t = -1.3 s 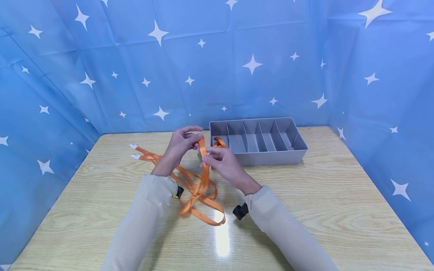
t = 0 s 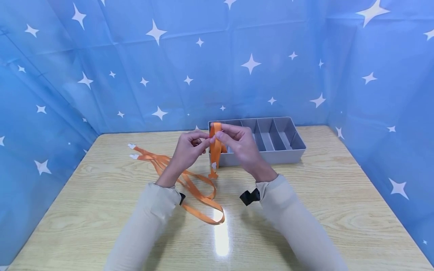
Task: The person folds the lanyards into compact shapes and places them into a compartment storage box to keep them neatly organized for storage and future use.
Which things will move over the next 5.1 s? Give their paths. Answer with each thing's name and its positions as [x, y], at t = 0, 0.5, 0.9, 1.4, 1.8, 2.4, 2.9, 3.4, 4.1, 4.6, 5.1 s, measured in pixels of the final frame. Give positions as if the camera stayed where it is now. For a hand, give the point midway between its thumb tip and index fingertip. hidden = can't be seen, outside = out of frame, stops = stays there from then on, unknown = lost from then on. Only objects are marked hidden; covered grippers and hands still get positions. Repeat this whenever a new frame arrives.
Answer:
orange lanyard with white clip: [215, 147] [219, 142] [222, 141] [222, 142] [221, 144] [221, 146] [217, 149] [212, 148] [207, 144] [205, 139] [206, 138]
left hand: [219, 140] [222, 142] [226, 145] [226, 149] [229, 153] [229, 156] [226, 150] [222, 143] [214, 131] [210, 127] [210, 126]
right hand: [219, 130] [223, 124] [225, 121] [227, 117] [226, 119] [222, 124] [222, 126] [222, 129] [221, 139] [219, 145] [223, 146]

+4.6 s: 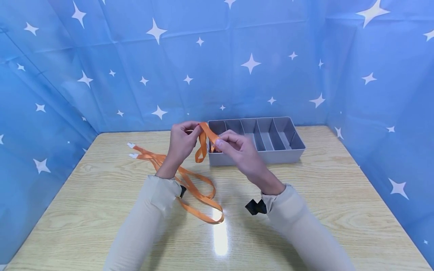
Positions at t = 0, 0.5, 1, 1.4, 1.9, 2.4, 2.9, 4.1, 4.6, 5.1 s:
orange lanyard with white clip: [205, 139] [205, 137] [206, 137] [206, 138] [211, 139] [214, 137] [214, 139] [214, 147] [218, 147] [221, 143]
left hand: [209, 126] [210, 125] [210, 124] [212, 122] [217, 123] [221, 124] [221, 124] [216, 122] [219, 131] [224, 137]
right hand: [219, 145] [222, 145] [220, 148] [215, 155] [217, 144] [214, 144] [214, 148] [217, 156] [220, 149] [224, 140]

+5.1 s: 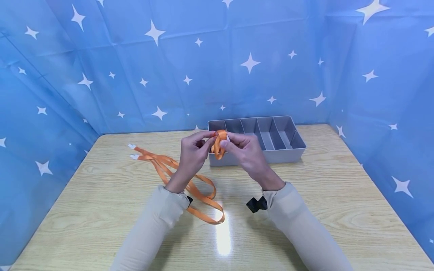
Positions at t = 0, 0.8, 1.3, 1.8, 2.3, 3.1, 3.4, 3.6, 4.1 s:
orange lanyard with white clip: [220, 143] [222, 140] [222, 139] [222, 139] [221, 138] [219, 130] [223, 129] [227, 130] [231, 134]
left hand: [223, 137] [225, 139] [223, 142] [227, 142] [227, 143] [225, 133] [231, 132] [233, 133] [239, 137]
right hand: [223, 141] [226, 135] [226, 136] [227, 135] [228, 137] [242, 130] [256, 130] [261, 132] [265, 137]

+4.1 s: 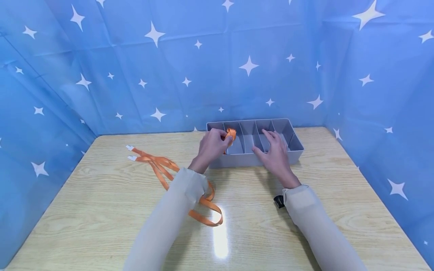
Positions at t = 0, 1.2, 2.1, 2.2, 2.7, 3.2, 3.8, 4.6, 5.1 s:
orange lanyard with white clip: [231, 135] [239, 142] [239, 149] stops
left hand: [237, 139] [243, 146] [243, 140] [243, 139] [237, 130] [216, 131] [198, 139] [192, 160] [191, 169]

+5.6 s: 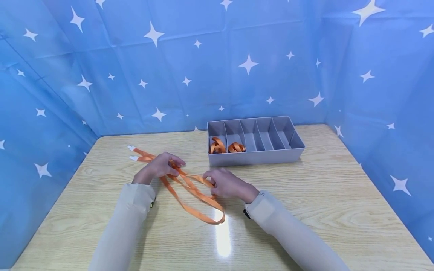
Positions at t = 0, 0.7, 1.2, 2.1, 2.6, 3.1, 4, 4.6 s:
orange lanyard with white clip: [180, 170] [183, 171] [188, 161] [191, 146] [197, 144] [204, 147] [207, 149] [206, 141]
left hand: [187, 169] [187, 170] [188, 160] [191, 141] [199, 139] [206, 142] [208, 150] [198, 132]
right hand: [213, 184] [214, 177] [216, 175] [213, 171] [210, 167] [207, 156] [213, 151] [217, 154]

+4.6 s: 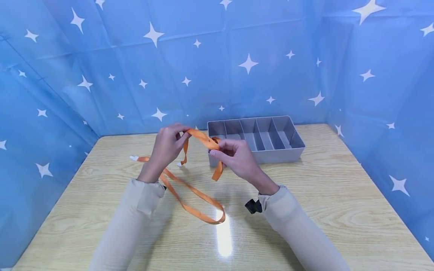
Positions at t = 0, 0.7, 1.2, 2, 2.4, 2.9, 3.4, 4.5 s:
left hand: [198, 131] [204, 118] [209, 116] [210, 114] [210, 113] [213, 113] [214, 112] [219, 113]
right hand: [216, 154] [211, 153] [216, 144] [213, 154] [214, 151] [212, 146] [211, 150] [208, 145]

